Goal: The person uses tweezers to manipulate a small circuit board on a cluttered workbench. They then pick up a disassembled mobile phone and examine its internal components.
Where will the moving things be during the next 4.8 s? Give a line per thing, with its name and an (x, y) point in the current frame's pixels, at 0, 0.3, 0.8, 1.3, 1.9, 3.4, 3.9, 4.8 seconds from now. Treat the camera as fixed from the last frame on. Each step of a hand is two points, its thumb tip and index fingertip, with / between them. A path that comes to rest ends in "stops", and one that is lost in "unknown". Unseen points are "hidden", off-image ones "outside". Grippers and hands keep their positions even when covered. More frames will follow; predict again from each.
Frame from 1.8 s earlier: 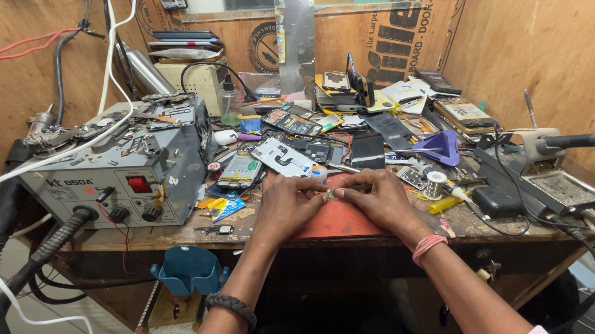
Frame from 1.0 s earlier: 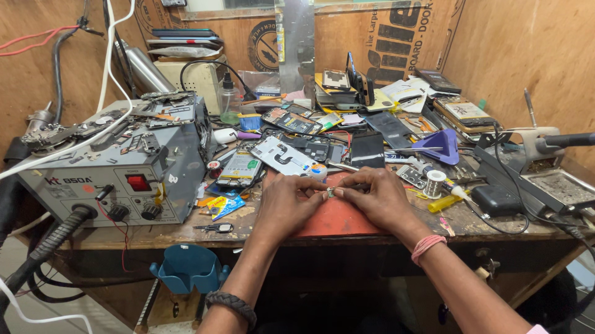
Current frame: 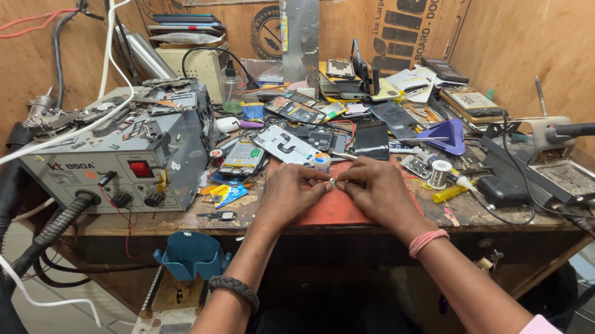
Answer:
right hand: (342, 185)/(340, 177) (343, 183)/(346, 179) (343, 185)/(346, 178) (340, 186)/(343, 178) (344, 180)/(347, 173) (339, 188)/(336, 172) (360, 163)/(345, 164) (350, 174)/(350, 170)

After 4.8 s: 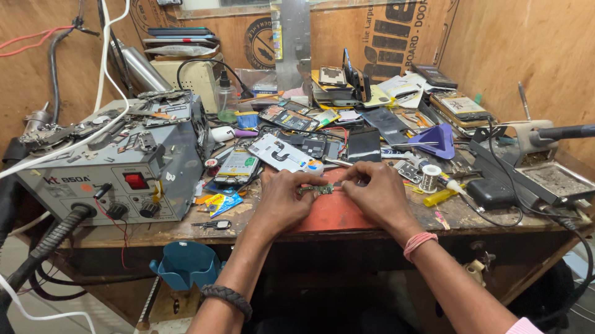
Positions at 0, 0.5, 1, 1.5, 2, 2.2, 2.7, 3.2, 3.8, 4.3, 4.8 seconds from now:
right hand: (343, 182)/(344, 178) (339, 184)/(343, 182) (334, 187)/(337, 182) (340, 178)/(339, 172) (336, 185)/(337, 181) (337, 184)/(340, 179) (337, 184)/(342, 180) (332, 189)/(333, 185) (330, 184)/(330, 177) (333, 187)/(335, 182) (332, 188)/(336, 185)

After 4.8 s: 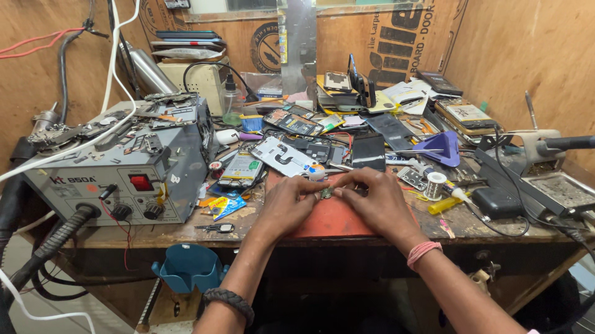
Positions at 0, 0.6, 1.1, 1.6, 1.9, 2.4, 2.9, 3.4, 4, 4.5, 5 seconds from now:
metal tweezers: (341, 167) (341, 167) (348, 169) (366, 154) (360, 166) (349, 166) (358, 169) (362, 166) (359, 171) (355, 175) (352, 176)
left hand: (318, 196)/(326, 183) (323, 198)/(326, 186) (321, 194)/(324, 186) (324, 198)/(324, 192) (326, 202)/(323, 195) (329, 197)/(320, 192) (325, 197)/(324, 187) stops
right hand: (336, 193)/(340, 189) (347, 187)/(349, 184) (356, 182)/(357, 168) (363, 155)/(372, 148) (352, 173)/(351, 166) (337, 182)/(336, 180) (337, 181)/(344, 178) (342, 177)/(347, 174) (338, 182)/(344, 185) (331, 190)/(330, 182) (333, 188)/(333, 183)

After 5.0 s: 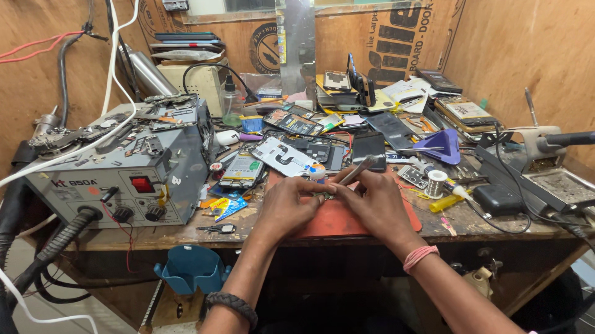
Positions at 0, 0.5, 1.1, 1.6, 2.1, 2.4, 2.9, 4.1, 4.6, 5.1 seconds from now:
small jar with blue and orange lid: (316, 172) (316, 172) (316, 172) (316, 172) (316, 172) (316, 172) (316, 172) (293, 169) (262, 193) (256, 194)
left hand: (324, 200)/(327, 187) (323, 201)/(328, 189) (322, 200)/(326, 187) (322, 199)/(325, 186) (322, 199)/(325, 187) (324, 198)/(325, 186) (323, 196)/(318, 178) (302, 168)/(290, 155) (263, 198)/(264, 185) (277, 193)/(284, 180)

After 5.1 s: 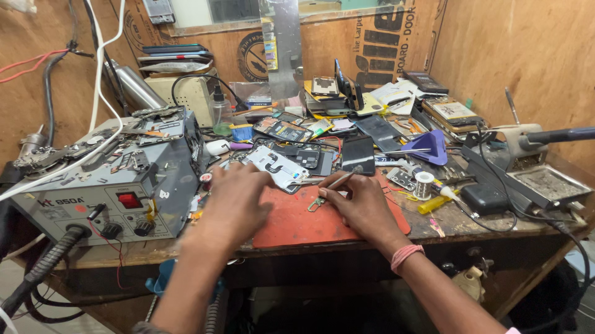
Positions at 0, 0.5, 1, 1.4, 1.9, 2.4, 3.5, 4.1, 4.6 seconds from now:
small green circuit board: (316, 203) (320, 200) (325, 199) (328, 196) (327, 196) stops
metal tweezers: (340, 181) (344, 179) (355, 174) (355, 172) (352, 175) (349, 174) (354, 174) (356, 158) (356, 158)
left hand: (265, 204)/(272, 191) (317, 201)/(303, 199) (319, 204)/(306, 198) (320, 203)/(317, 193) (321, 199)/(317, 191) (320, 199)/(318, 191) (312, 198)/(310, 197) (313, 196)/(314, 190) (316, 196)/(313, 192)
right hand: (321, 192)/(322, 189) (323, 189)/(325, 189) (333, 179)/(334, 181) (332, 179)/(336, 181) (329, 183)/(335, 183) (328, 184)/(334, 184) (353, 179)/(360, 175) (358, 189)/(371, 165) (342, 190)/(339, 185)

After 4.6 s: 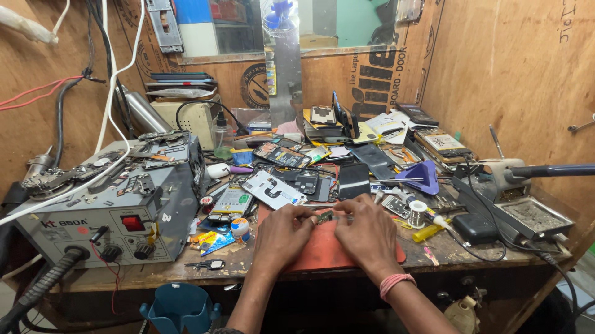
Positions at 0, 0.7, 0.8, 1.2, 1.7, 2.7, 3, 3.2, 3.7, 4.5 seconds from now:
white-backed phone display assembly: (274, 190) (274, 190) (274, 190) (273, 189) (284, 190) (323, 186) (322, 186) (320, 186) (325, 180) (353, 160)
left hand: (315, 219)/(312, 215) (289, 209)/(272, 193) (289, 203)/(261, 192) (275, 197)/(253, 200) (274, 186)/(273, 192) (308, 190)/(308, 184) (309, 193)/(307, 185) (314, 196)/(310, 188) (315, 195)/(316, 182) (309, 213)/(314, 209)
right hand: (341, 215)/(337, 209) (347, 205)/(353, 208) (347, 207)/(353, 210) (345, 203)/(350, 205) (344, 206)/(346, 208) (342, 199)/(338, 201) (347, 203)/(339, 200) (345, 199)/(337, 191) (336, 200)/(331, 198) (360, 190)/(364, 175)

